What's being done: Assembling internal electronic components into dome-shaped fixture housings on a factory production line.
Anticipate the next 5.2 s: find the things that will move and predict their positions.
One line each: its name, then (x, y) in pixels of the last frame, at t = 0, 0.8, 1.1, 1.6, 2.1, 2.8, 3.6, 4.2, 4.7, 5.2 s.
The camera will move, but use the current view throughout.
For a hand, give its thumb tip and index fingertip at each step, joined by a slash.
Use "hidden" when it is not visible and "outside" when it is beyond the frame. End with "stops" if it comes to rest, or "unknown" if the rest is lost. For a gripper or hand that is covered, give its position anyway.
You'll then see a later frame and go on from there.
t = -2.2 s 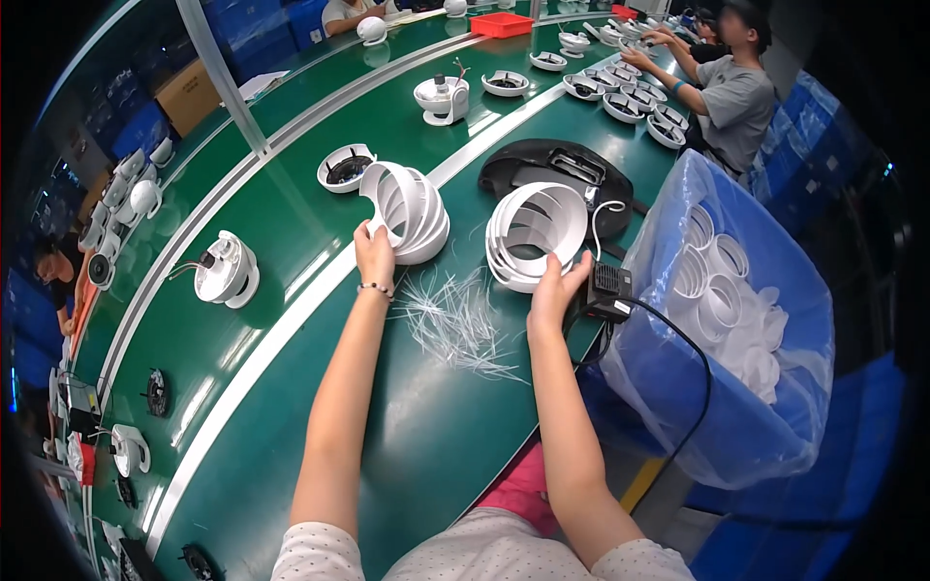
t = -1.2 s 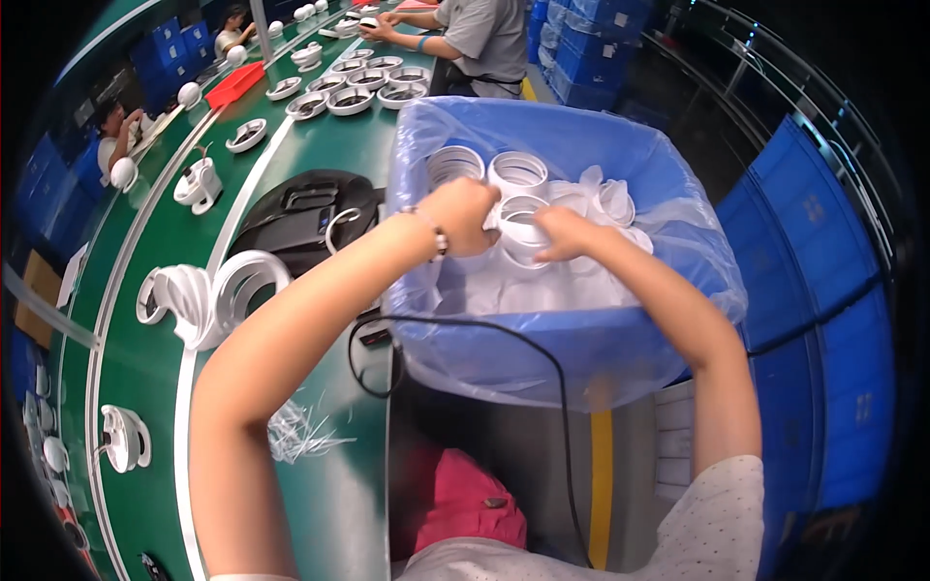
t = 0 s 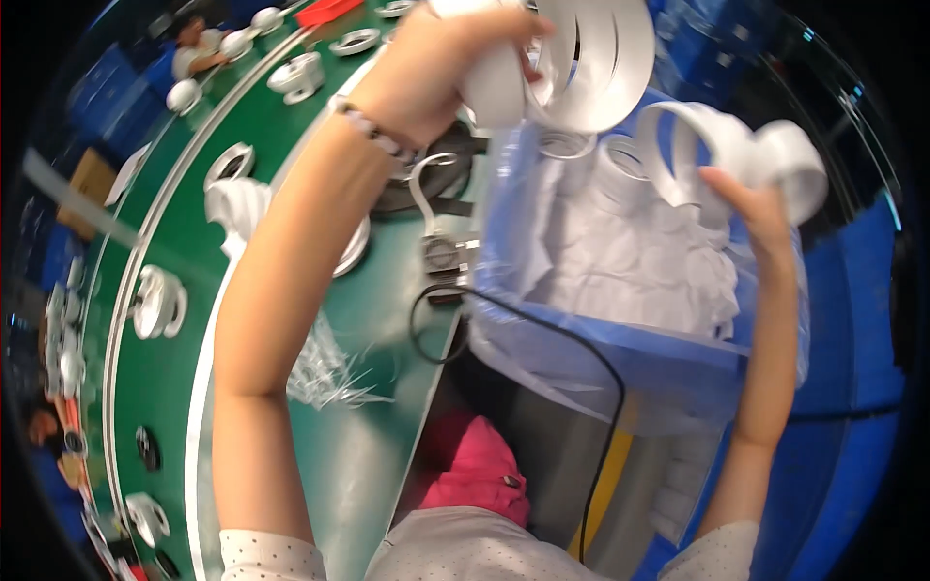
stack of white plastic rings: (567, 58) (177, 334) (197, 337) (184, 347) (199, 326) (225, 312) stops
stack of white plastic rings: (727, 160) (354, 284) (383, 334) (372, 284) (339, 296) stops
black disc with circuit board: (147, 446) (147, 446) (147, 446) (147, 446) (147, 446) (147, 446) (219, 527) (243, 576) hidden hidden
black disc with circuit board: (166, 564) (166, 564) (166, 564) (166, 564) (166, 564) (166, 564) (166, 564) (141, 487) hidden hidden
left hand: (531, 36)/(534, 44) (165, 348)/(171, 338) (183, 346)/(189, 338) (175, 353)/(180, 349) (192, 339)/(200, 320) (213, 316)/(185, 306) (218, 536)/(211, 524) (162, 470)/(156, 470) (178, 270)/(168, 250) (90, 378)/(75, 340)
right hand: (702, 172)/(707, 145) (425, 302)/(373, 262) (448, 337)/(414, 301) (427, 300)/(424, 275) (407, 348)/(439, 309) (360, 465)/(389, 408) (318, 477)/(296, 448) (351, 459)/(338, 442) (469, 432)/(451, 442) unknown

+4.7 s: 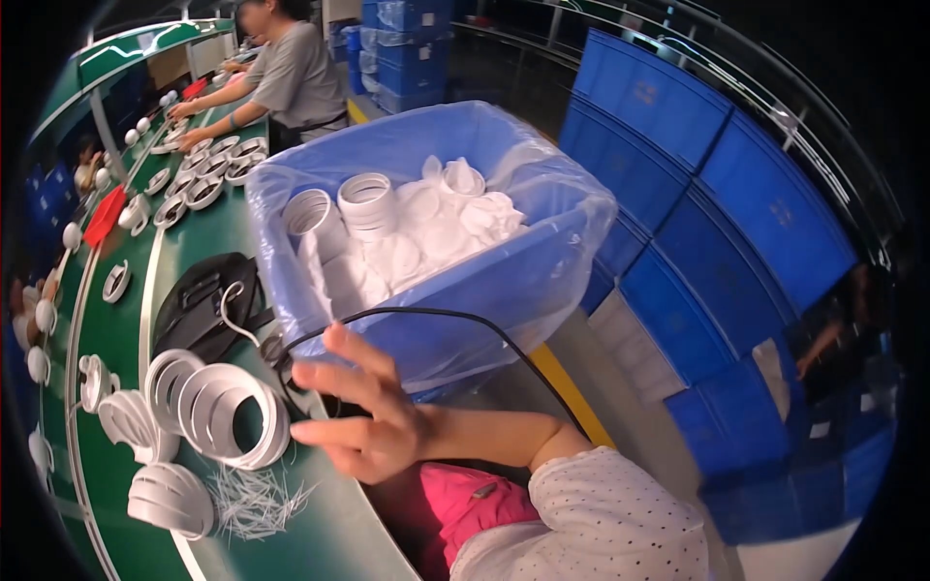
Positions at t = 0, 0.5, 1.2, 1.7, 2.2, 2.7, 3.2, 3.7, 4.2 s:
stack of white plastic rings: (311, 221) (311, 221) (304, 224) (317, 249) (264, 256) (263, 222) (279, 218) (270, 72) hidden
stack of white plastic rings: (368, 205) (368, 205) (361, 208) (372, 214) (339, 174) (368, 156) (385, 145) (420, 115) (320, 269)
right hand: (331, 424)/(304, 425) outside (373, 247)/(368, 226) (380, 248)/(378, 236) (356, 224)/(352, 211) (366, 206)/(364, 193) (381, 190)/(385, 183) (408, 143)/(418, 130) (419, 265)/(358, 235)

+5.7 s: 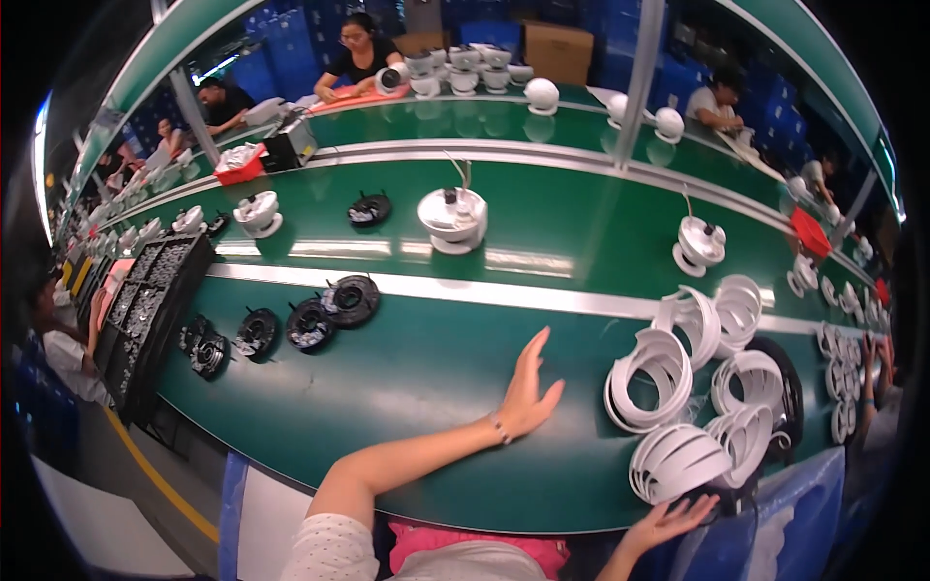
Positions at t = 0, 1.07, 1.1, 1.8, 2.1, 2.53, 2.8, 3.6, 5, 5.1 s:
black disc with circuit board: (369, 211) (369, 211) (369, 211) (408, 223) (413, 226) (398, 243) (367, 325) (375, 334) (353, 343) (353, 346)
white plastic housing ring: hidden (726, 498) (727, 503) (444, 399) (447, 393) (456, 365) (478, 384) (470, 399) (364, 341) (364, 345)
left hand: (560, 384)/(546, 332) (494, 380)/(477, 330) (486, 369)/(469, 319) (420, 220)/(405, 199) (419, 221)/(409, 209) (396, 237)/(380, 231) (368, 316)/(360, 311) (377, 335)/(367, 314) (335, 318)/(379, 311) (339, 321)/(380, 315)
right hand: (672, 500)/(715, 500) (697, 493)/(701, 485) (677, 495)/(680, 486) (417, 431)/(425, 426) (420, 426)/(423, 417) (434, 402)/(438, 396) (443, 404)/(458, 397) (478, 456)/(461, 368) (349, 385)/(393, 298) (355, 392)/(387, 299)

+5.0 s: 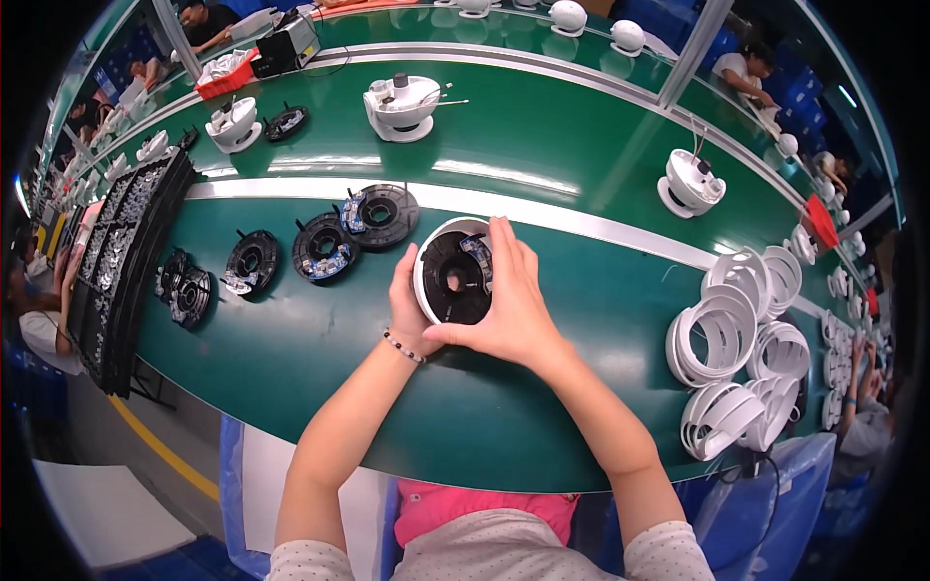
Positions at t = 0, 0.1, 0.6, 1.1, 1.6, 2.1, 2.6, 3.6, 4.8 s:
black disc with circuit board: (459, 277) (459, 283) (451, 284) (466, 291) (466, 291) (468, 290) (471, 291) (461, 273) (536, 148)
white plastic housing ring: (459, 273) (460, 279) (490, 268) (469, 285) (476, 287) (477, 288) (472, 288) (468, 268) (538, 153)
left hand: (410, 240)/(470, 233) (414, 245)/(473, 239) (405, 245)/(469, 235) (414, 250)/(474, 241) (414, 248)/(473, 241) (415, 249)/(472, 241) (390, 243)/(482, 240) (387, 234)/(444, 229) (491, 304)/(456, 237)
right hand: (437, 334)/(500, 218) (444, 344)/(497, 218) (480, 324)/(520, 207) (451, 346)/(502, 218) (458, 346)/(502, 217) (457, 351)/(484, 224) (450, 345)/(493, 225) (466, 325)/(433, 279) (538, 172)/(520, 152)

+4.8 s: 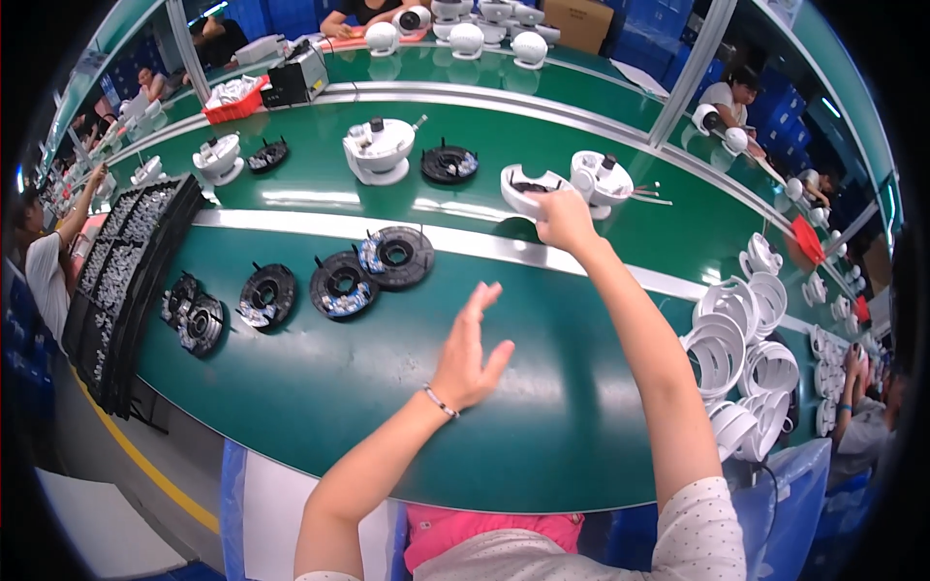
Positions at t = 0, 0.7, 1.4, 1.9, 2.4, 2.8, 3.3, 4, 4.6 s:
black disc with circuit board: (535, 190) (691, 266) stops
black disc with circuit board: (449, 164) (471, 171) (497, 307) (519, 355) (491, 354) (484, 353) (467, 344) (513, 356) (514, 361)
white plastic housing ring: (536, 195) (690, 267) stops
white plastic housing ring: hidden hidden hidden hidden hidden (726, 440) (559, 405) (579, 391) (525, 357)
left hand: (508, 344)/(478, 283) (518, 346)/(495, 292) (406, 285)/(500, 285) (458, 306)/(514, 302) (451, 306)/(510, 301) (447, 306)/(503, 300) (422, 298)/(482, 289) (467, 308)/(532, 294) (476, 314)/(529, 308)
right hand: (545, 219)/(528, 199) (474, 191)/(479, 161) (507, 362)/(500, 307) (534, 404)/(523, 394) (708, 416)/(712, 403) (753, 431)/(756, 418) (604, 391)/(603, 381) (574, 437)/(585, 344) (512, 417)/(559, 292)

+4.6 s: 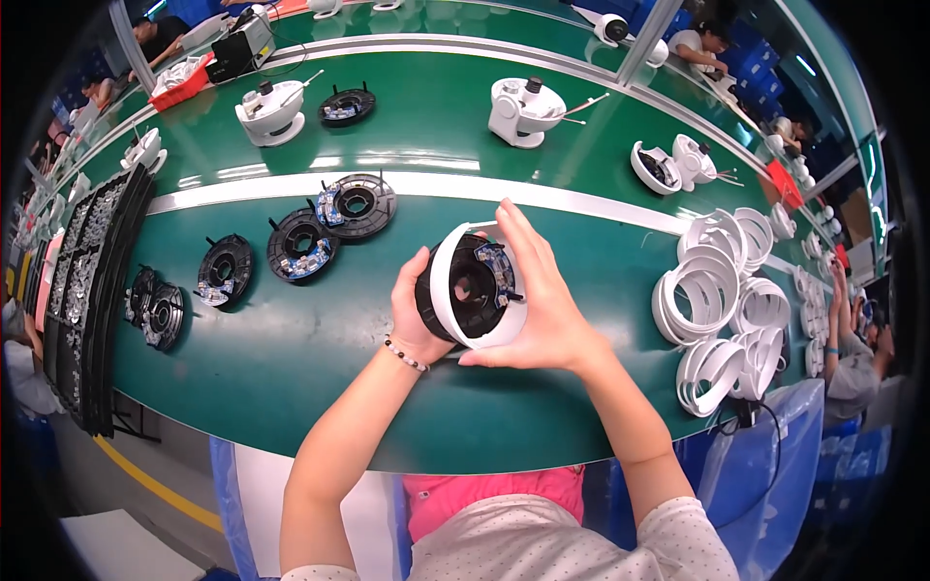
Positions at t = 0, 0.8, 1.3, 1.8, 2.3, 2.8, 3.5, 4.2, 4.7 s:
black disc with circuit board: (465, 289) (444, 283) (435, 278) (434, 278) (466, 257) (493, 240) (539, 130) (564, 139) (564, 139)
black disc with circuit board: (346, 106) (346, 106) (346, 106) (346, 106) (346, 106) (346, 106) (346, 106) (452, 101) (402, 257)
white plastic housing ring: (478, 285) (456, 283) (438, 279) (434, 281) (450, 235) (481, 215) (542, 133) (565, 140) (565, 140)
left hand: (423, 246)/(481, 236) (409, 244)/(461, 237) (384, 239)/(467, 235) (410, 264)/(457, 232) (380, 221)/(457, 232) (478, 281)/(457, 275) (463, 294)/(460, 252) (456, 290)/(455, 259) (335, 246)/(447, 232)
right hand: (474, 354)/(507, 210) (474, 353)/(483, 220) (462, 350)/(476, 213) (436, 346)/(485, 225) (487, 284)/(466, 247) (553, 256)/(504, 214) (551, 163)/(546, 141) (504, 138)/(513, 128) (454, 304)/(434, 276)

